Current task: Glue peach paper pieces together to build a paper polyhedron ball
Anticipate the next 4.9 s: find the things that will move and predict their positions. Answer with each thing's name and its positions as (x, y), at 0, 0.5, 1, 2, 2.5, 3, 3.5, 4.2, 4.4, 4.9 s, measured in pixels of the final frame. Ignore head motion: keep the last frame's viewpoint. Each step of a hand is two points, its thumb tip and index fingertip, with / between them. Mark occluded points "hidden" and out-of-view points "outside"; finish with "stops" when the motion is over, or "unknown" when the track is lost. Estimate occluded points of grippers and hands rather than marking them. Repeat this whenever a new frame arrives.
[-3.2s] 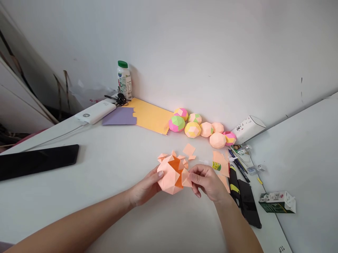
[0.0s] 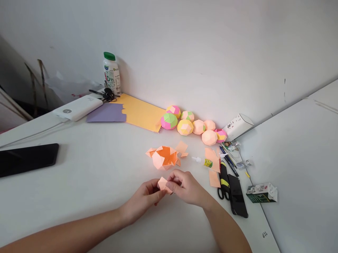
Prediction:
peach paper hexagon piece: (164, 185) (168, 191) (165, 183) (164, 185) stops
small glue bottle with yellow-green label: (206, 162) (201, 161) (188, 195) (177, 192) (178, 186) stops
right hand: (167, 183)/(169, 186) (204, 164)/(198, 159) (183, 203)/(180, 192) (168, 202)/(174, 186) (172, 191)/(175, 177) (172, 191)/(176, 178) (172, 190)/(177, 179) stops

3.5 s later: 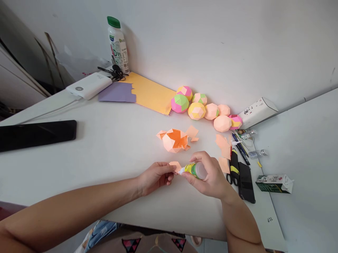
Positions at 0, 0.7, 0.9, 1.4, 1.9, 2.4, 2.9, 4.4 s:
small glue bottle with yellow-green label: (194, 169) (195, 168) (196, 168) (195, 170) (203, 168) (222, 152) (213, 143) (208, 140)
right hand: (184, 173)/(190, 163) (185, 172)/(191, 163) (186, 172)/(192, 163) (186, 172)/(192, 163) (192, 170)/(199, 160) (215, 148)/(220, 146) (208, 142)/(214, 141) (180, 168)/(184, 172)

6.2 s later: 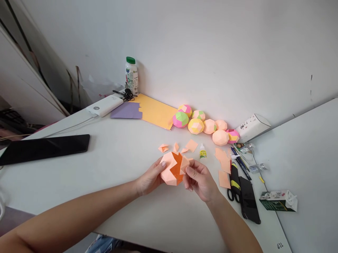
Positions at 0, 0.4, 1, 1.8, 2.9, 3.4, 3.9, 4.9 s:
peach paper hexagon piece: (185, 165) (182, 166) (181, 167) (180, 171) (179, 176) (178, 177) (178, 177) (176, 179)
right hand: (186, 166)/(187, 171) (182, 169)/(184, 172) (181, 169)/(183, 172) (179, 173)/(183, 177) (179, 172)/(181, 179) (178, 174)/(182, 179) (177, 174)/(182, 179) (177, 176)/(181, 172)

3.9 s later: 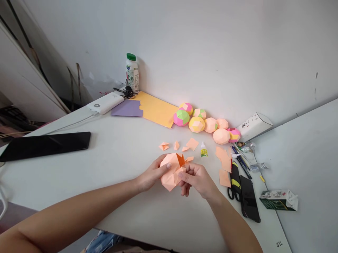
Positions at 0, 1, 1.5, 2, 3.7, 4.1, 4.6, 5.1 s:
left hand: (172, 162)/(179, 158) (168, 165)/(175, 153) (168, 165)/(175, 153) (167, 166)/(175, 153) (172, 162)/(177, 155) stops
right hand: (178, 172)/(182, 178) (178, 175)/(182, 170) (179, 174)/(182, 171) (180, 175)/(181, 172) (178, 171)/(181, 178) stops

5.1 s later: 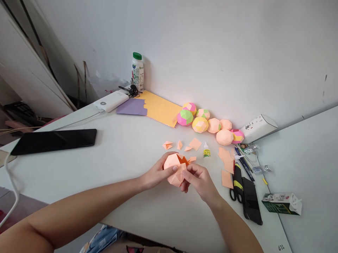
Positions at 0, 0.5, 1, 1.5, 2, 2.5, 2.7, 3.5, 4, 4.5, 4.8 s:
unfinished peach paper ball: (176, 170) (178, 169) (178, 171) (177, 171) (177, 171) (177, 171) (178, 174) (182, 207) (181, 190) (176, 172) (177, 178)
folded peach paper scrap: hidden hidden hidden hidden hidden hidden hidden (191, 182) (193, 182) (194, 182) (201, 179)
left hand: (179, 165)/(181, 156) (179, 181)/(180, 152) (180, 185)/(180, 153) (182, 184)/(179, 155) (181, 183)/(178, 157) (181, 184)/(178, 158) (180, 186)/(179, 160) (177, 227)/(190, 186) (180, 199)/(183, 171) (180, 170)/(176, 156) (181, 181)/(177, 161)
right hand: (182, 170)/(184, 179) (183, 163)/(187, 172) (182, 171)/(187, 176) (181, 172)/(184, 177) (180, 176)/(183, 179) (179, 176)/(182, 179) (181, 180)/(181, 182) (194, 155)/(190, 156) (201, 196)/(188, 180) (196, 181)/(191, 183) (202, 181)/(198, 180)

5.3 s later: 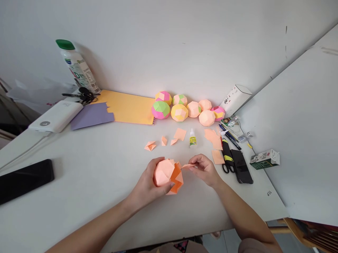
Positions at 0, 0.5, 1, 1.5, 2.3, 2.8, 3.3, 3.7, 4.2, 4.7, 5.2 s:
unfinished peach paper ball: (168, 176) (169, 179) (170, 182) (170, 186) (169, 194) (166, 203) (166, 203) (166, 207) (164, 221) (163, 220) (164, 218)
folded peach paper scrap: (187, 166) (190, 169) (168, 189) (169, 178) (187, 173) (174, 193) (171, 200) (172, 202) (175, 195) stops
left hand: (172, 180)/(164, 159) (174, 185)/(166, 161) (175, 194)/(169, 165) (175, 194)/(169, 167) (175, 199)/(171, 172) (175, 206)/(174, 178) (176, 208)/(174, 179) (176, 209)/(174, 183) (173, 194)/(178, 202) (171, 184)/(181, 206) (170, 182)/(185, 201)
right hand: (190, 168)/(192, 164) (194, 169)/(193, 170) (182, 189)/(169, 194) (184, 177)/(174, 178) (189, 172)/(187, 174) (184, 185)/(170, 187) (180, 191)/(167, 199) (181, 192)/(168, 200) (185, 189)/(175, 194) (188, 190)/(176, 194) (187, 192)/(176, 197)

